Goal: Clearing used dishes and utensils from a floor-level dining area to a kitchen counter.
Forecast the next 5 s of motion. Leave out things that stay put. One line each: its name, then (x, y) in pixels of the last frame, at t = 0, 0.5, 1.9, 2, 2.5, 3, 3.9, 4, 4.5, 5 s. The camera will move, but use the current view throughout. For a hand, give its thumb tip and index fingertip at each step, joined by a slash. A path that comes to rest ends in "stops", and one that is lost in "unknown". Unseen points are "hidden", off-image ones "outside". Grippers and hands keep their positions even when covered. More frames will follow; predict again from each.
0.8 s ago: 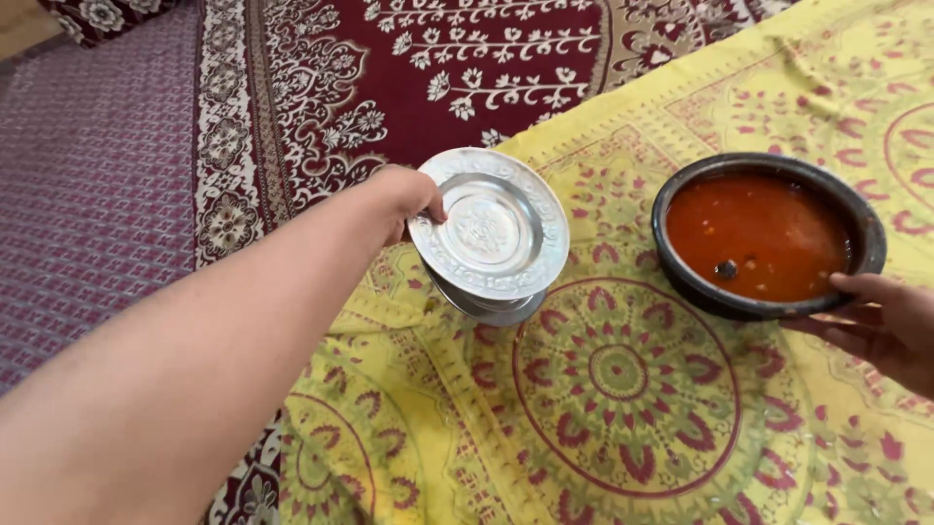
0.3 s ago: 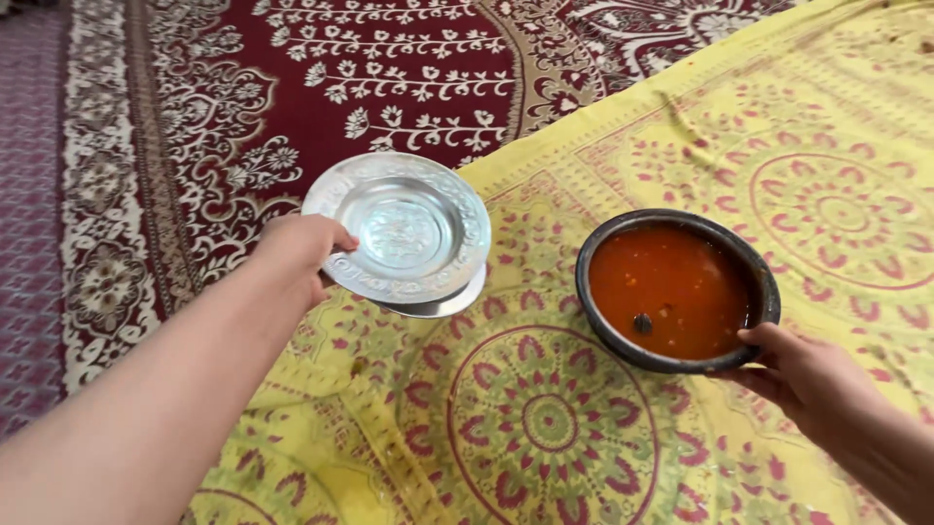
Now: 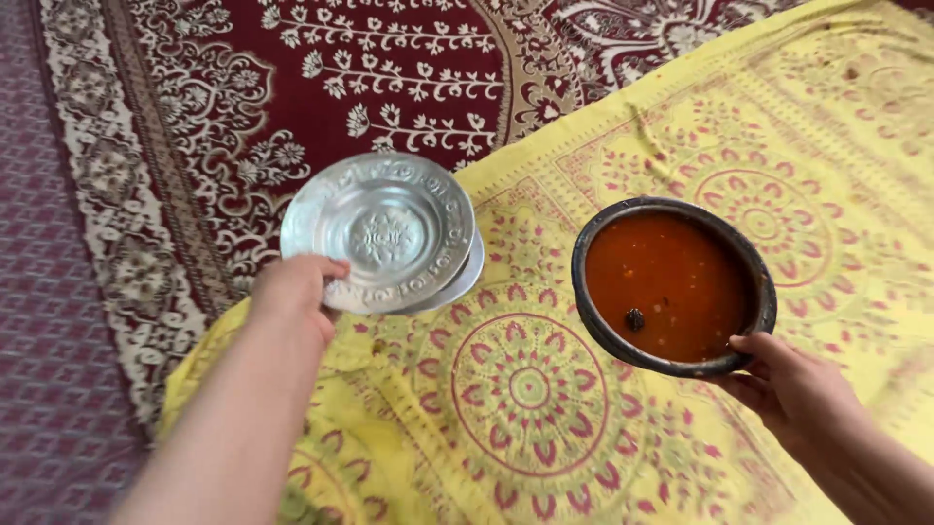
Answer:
stack of embossed silver plates: (381, 235) outside hidden hidden hidden hidden hidden hidden hidden hidden
black bowl of red soup: (673, 287) outside hidden hidden hidden hidden hidden hidden hidden hidden
left hand: (344, 263)/(339, 255) outside unknown

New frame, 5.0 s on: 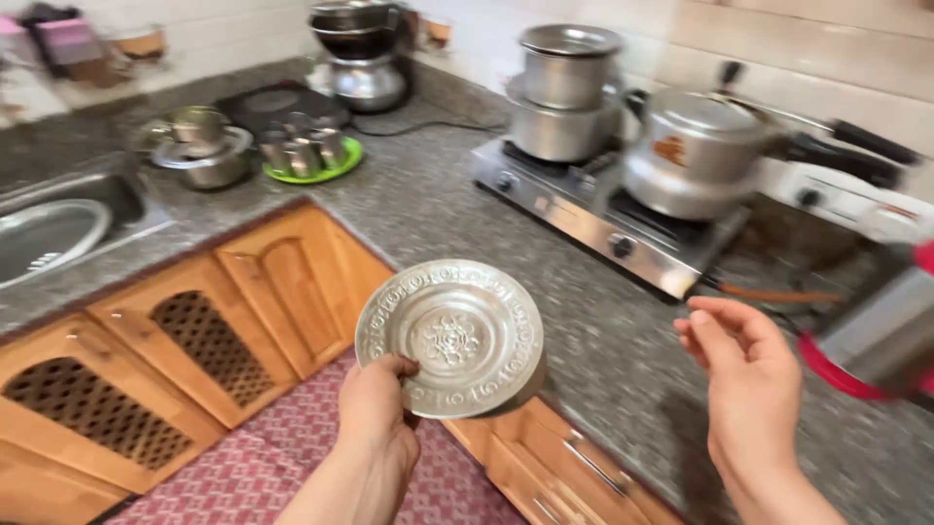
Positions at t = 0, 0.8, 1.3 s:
stack of embossed silver plates: (451, 338) (200, 213) (184, 226)
left hand: (409, 370)/(402, 348) (168, 229)/(173, 230) (154, 231)/(156, 243)
right hand: (703, 323)/(699, 311) (257, 180)/(265, 193) (220, 204)/(224, 201)

